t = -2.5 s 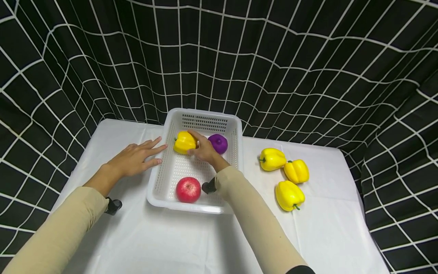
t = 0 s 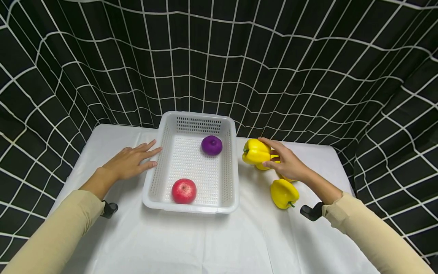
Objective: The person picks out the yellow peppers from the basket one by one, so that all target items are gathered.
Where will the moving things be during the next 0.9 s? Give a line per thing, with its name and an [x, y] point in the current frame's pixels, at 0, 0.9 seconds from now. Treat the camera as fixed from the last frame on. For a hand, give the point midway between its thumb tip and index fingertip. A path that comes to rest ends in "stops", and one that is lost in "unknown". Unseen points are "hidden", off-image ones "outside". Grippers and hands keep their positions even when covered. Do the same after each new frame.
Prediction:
yellow bell pepper: [257, 152] [251, 174]
right hand: [266, 150] [260, 169]

